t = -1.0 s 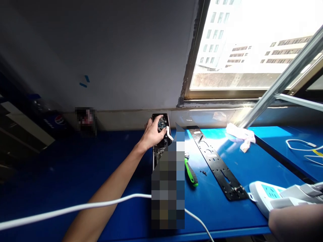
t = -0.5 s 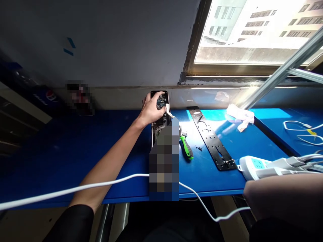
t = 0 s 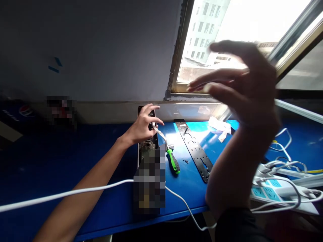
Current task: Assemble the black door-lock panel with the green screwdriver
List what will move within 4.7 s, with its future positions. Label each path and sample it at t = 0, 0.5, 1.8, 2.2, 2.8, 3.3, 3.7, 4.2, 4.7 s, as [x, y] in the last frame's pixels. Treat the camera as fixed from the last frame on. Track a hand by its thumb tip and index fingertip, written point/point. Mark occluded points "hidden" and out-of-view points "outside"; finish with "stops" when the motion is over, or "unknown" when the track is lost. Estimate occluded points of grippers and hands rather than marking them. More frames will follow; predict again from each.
black metal back plate: [193, 149] [193, 149] [198, 145] [204, 142] [191, 139] [167, 142] [151, 145] [141, 144] [142, 143]
white wrapped lock wire harness: [161, 135] [170, 156] [195, 137] [180, 131] [155, 120] [170, 128] [181, 143] [177, 134] [178, 125]
left hand: [156, 127]/[163, 125] [163, 137]/[170, 138] [186, 131]/[178, 134] [172, 129]/[167, 131] [151, 118]/[151, 124] [144, 121]/[150, 122] [139, 128]/[148, 134] [142, 131]/[137, 140] [146, 130]/[140, 140]
right hand: [199, 93]/[201, 60] [172, 115]/[169, 108] [194, 142]/[197, 140] [200, 134]/[202, 128] [185, 130]/[182, 120] [165, 134]/[164, 122] [151, 137]/[152, 124] [144, 124]/[154, 107] [151, 110]/[153, 112]

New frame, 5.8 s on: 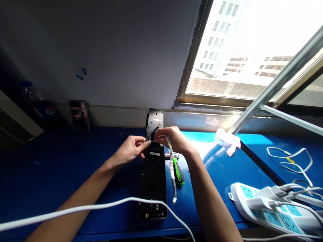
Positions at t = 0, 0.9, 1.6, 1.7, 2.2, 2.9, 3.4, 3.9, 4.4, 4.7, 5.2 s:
green and black screwdriver: [177, 167] [177, 167] [177, 167] [177, 167] [177, 167] [177, 167] [177, 167] [176, 163] [178, 123] [176, 129] [221, 151]
white wrapped lock wire harness: [172, 165] [172, 170] [173, 171] [171, 173] [168, 157] [168, 162] stops
left hand: [157, 144]/[146, 151] [154, 148]/[147, 148] [149, 143]/[141, 140] [151, 145]/[144, 139] [152, 144]/[147, 133] [153, 143]/[147, 133] [151, 144]/[150, 129] [152, 144]/[151, 132] [152, 144]/[152, 132] [153, 145]/[154, 135] [188, 162]/[193, 162]
right hand: [155, 140]/[156, 142] [155, 145]/[156, 144] [157, 146]/[156, 145] [163, 145]/[155, 142] [153, 132]/[150, 133] [158, 134]/[155, 128] [170, 151]/[176, 151] [172, 157]/[176, 152] [175, 123]/[174, 119] [171, 127]/[175, 124] [220, 150]/[224, 138]

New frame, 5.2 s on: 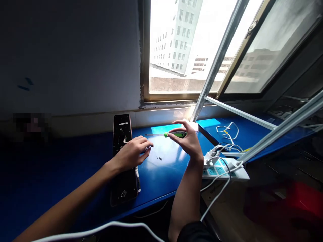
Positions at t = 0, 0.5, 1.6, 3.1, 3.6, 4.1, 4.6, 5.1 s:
green and black screwdriver: [170, 135] [191, 134] [179, 137] [115, 105] stops
left hand: [150, 150]/[155, 149] [156, 161]/[160, 160] [157, 162]/[159, 161] [130, 138]/[128, 132] [130, 137]/[126, 125] stops
right hand: [168, 135]/[172, 125] [183, 131]/[192, 127] [173, 134]/[178, 130] [125, 113]/[130, 92] [124, 112]/[124, 94] [124, 113]/[126, 95] [121, 113]/[119, 94] [122, 110]/[120, 92]

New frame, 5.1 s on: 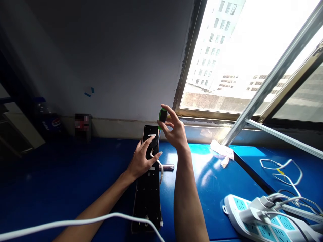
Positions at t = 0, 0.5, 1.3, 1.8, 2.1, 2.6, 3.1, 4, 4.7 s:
right hand: [160, 123]/[162, 106] [162, 123]/[163, 106] [159, 125]/[162, 105] [160, 121]/[162, 106] [160, 121]/[164, 107] [164, 117]/[162, 104] [166, 117]/[166, 106] [163, 118]/[163, 109] [164, 119]/[165, 108]

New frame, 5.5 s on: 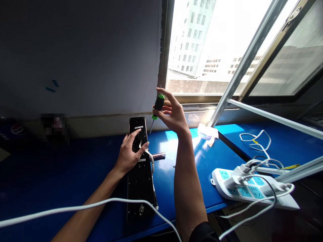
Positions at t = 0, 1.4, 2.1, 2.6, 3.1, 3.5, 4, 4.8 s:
green and black screwdriver: [156, 112] [183, 140] [187, 137] [184, 134] [169, 124] [158, 124] [157, 125] [150, 127]
small black screw: hidden hidden [176, 165] [175, 160] [150, 153] [141, 153] [139, 157] [138, 159]
left hand: [147, 143]/[142, 130] [171, 170]/[175, 168] [172, 164]/[173, 166] [175, 167]/[173, 162] [154, 155]/[153, 153] [146, 155]/[145, 153] [146, 159]/[141, 160] [147, 159]/[139, 161]
right hand: [157, 112]/[157, 90] [179, 138]/[182, 128] [185, 136]/[187, 124] [184, 133]/[186, 121] [170, 123]/[175, 109] [157, 123]/[163, 108] [155, 125]/[161, 109] [147, 129]/[153, 110]

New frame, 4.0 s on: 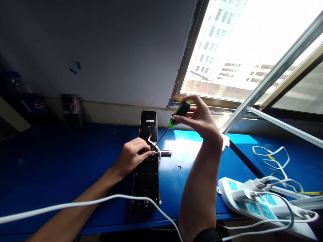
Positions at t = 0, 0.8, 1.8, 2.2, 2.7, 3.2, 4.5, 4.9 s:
green and black screwdriver: [175, 120] [169, 121] [170, 124] [166, 121] [165, 120] [169, 118] [164, 119] [162, 120]
left hand: [155, 153]/[151, 153] [156, 153]/[148, 154] [157, 153]/[149, 155] [157, 152]/[152, 154] [158, 151]/[154, 147] [158, 151]/[154, 142] stops
right hand: [175, 120]/[181, 105] [167, 122]/[174, 105] [172, 128]/[169, 106] [166, 128]/[168, 105] [161, 127]/[164, 104] [165, 121]/[164, 104] [164, 109]/[157, 97] [161, 111]/[155, 99]

